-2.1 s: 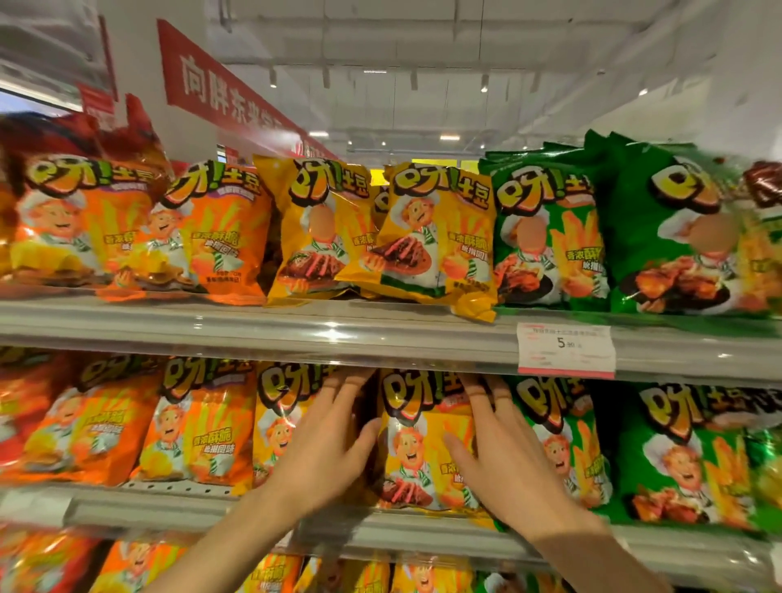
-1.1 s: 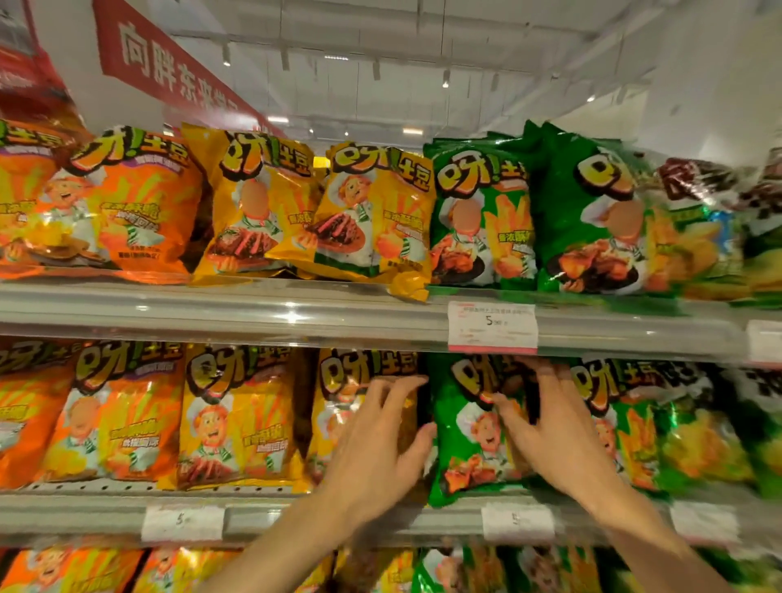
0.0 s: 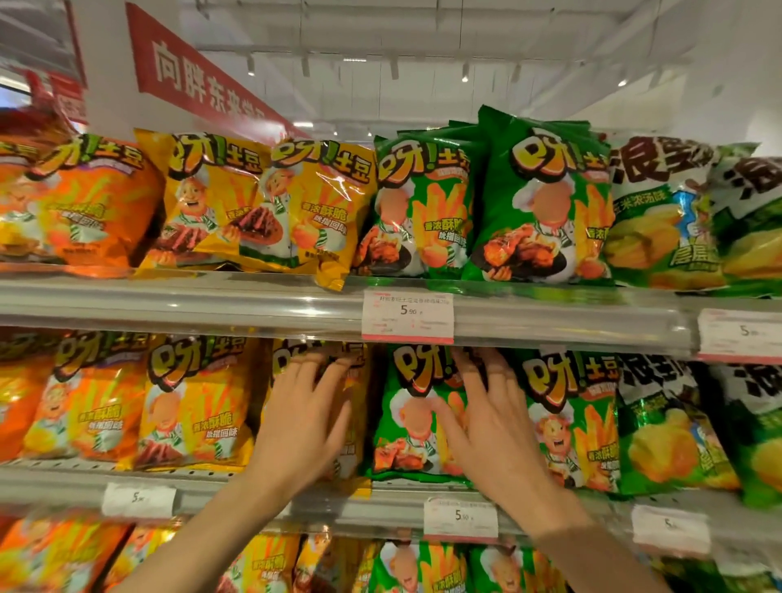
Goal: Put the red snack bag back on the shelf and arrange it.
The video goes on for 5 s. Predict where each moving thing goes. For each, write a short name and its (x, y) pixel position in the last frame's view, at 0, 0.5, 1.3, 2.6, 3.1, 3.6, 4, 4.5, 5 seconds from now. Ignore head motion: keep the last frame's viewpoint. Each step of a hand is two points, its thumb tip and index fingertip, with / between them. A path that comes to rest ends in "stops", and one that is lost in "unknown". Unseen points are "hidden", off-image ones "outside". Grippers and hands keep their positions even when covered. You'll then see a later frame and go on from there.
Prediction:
green potato stick bag: (423, 416) (422, 416) (448, 414) (425, 413) stops
left hand: (351, 396)/(345, 364) (341, 398)/(335, 364) (573, 428)/(540, 350) (496, 409)/(476, 381) (685, 431)/(665, 373) (692, 420)/(650, 358) (689, 433)/(656, 356) (620, 419)/(624, 388) (617, 415)/(596, 367)
right hand: (438, 395)/(458, 348) (379, 403)/(398, 359) (582, 437)/(605, 356) (596, 397)/(602, 354) (675, 411)/(674, 370) (708, 425)/(706, 355) (722, 435)/(738, 357) (694, 417)/(692, 364) (658, 414)/(644, 372)

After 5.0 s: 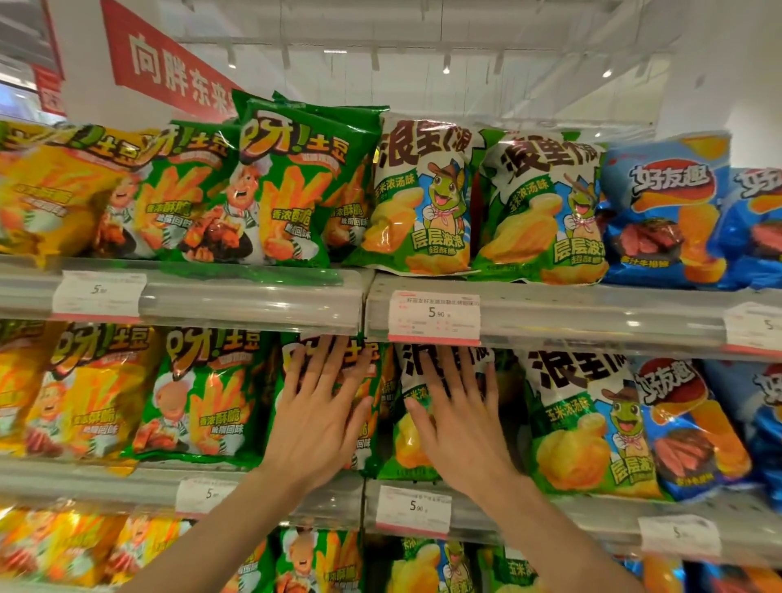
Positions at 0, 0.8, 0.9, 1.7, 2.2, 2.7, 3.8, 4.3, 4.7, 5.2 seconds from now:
green and white corn chip bag: (440, 413) (462, 413) (462, 413) (443, 413) (430, 412) stops
green and white corn chip bag: (586, 424) (566, 427) (566, 426) (565, 425) (575, 419) (575, 419) (575, 419) (575, 419) (561, 419) (529, 419)
blue potato chip bag: (688, 425) (688, 425) (688, 425) (688, 425) (664, 427) (660, 425) (692, 429) (716, 432) (696, 430) (705, 428)
blue potato chip bag: (758, 422) (758, 422) (758, 422) (758, 422) (758, 422) (758, 422) (758, 422) (758, 422) (758, 422) (777, 434)
left hand: (367, 397)/(365, 351) (579, 422)/(543, 352) (576, 423)/(541, 351) (488, 405)/(471, 366) (584, 412)/(572, 394) (686, 415)/(664, 376) (710, 439)/(672, 351) (703, 413)/(677, 347) (608, 412)/(585, 366) (707, 420)/(673, 394)
right hand: (411, 397)/(427, 357) (598, 433)/(604, 359) (598, 437)/(605, 358) (527, 410)/(542, 366) (666, 392)/(684, 355) (703, 428)/(686, 364) (735, 444)/(718, 354) (732, 440)/(729, 356) (657, 425)/(652, 379) (753, 394)/(750, 364)

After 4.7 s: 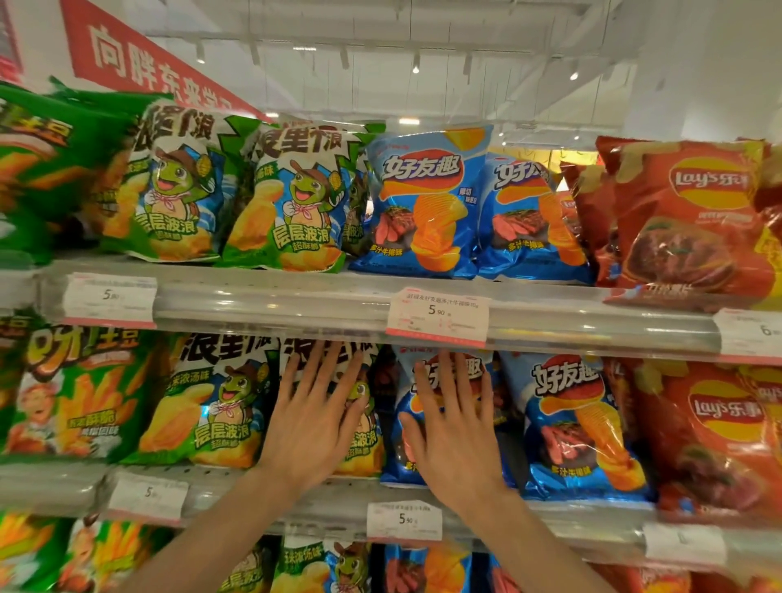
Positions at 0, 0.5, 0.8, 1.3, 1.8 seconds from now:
green and white corn chip bag: (328, 407) (311, 408) stops
blue potato chip bag: (577, 425) (580, 424) (564, 427) (557, 425) (555, 422)
left hand: (362, 400)/(356, 355) (420, 406)/(413, 381) (557, 439)/(542, 384) (573, 433)/(544, 354) (497, 411)/(491, 376)
right hand: (404, 412)/(421, 368) (486, 381)/(503, 352) (585, 417)/(584, 377) (598, 444)/(609, 369) (576, 416)/(587, 373)

